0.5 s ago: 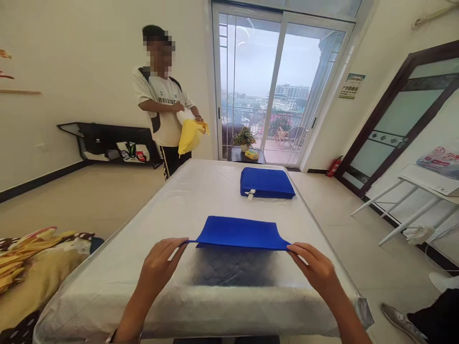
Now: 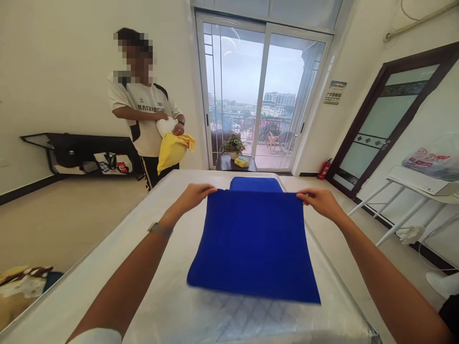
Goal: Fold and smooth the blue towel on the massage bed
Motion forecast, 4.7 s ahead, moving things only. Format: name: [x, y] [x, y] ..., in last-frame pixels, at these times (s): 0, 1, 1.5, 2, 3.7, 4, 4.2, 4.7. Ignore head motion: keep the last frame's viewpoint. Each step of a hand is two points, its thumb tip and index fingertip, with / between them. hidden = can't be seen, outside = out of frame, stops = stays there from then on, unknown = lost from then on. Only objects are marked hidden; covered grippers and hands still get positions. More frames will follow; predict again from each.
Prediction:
blue towel: [255, 244] [257, 187] [257, 192] [263, 251] [261, 278] [281, 255] [286, 259] [298, 268]
stack of blue towels with white tags: [256, 185] [256, 185] [257, 197] [255, 269] [235, 316] stops
left hand: [217, 187]/[216, 189] [237, 192]/[231, 193] [238, 198]/[232, 201] [214, 254]/[214, 243] [199, 279]/[209, 266] [199, 278]/[210, 266] [200, 277]/[210, 266] [197, 283]/[210, 270]
right hand: [297, 192]/[297, 193] [280, 195]/[282, 197] [279, 202]/[281, 203] [303, 275]/[312, 265] [230, 275]/[232, 270] [329, 265]/[322, 266] unknown

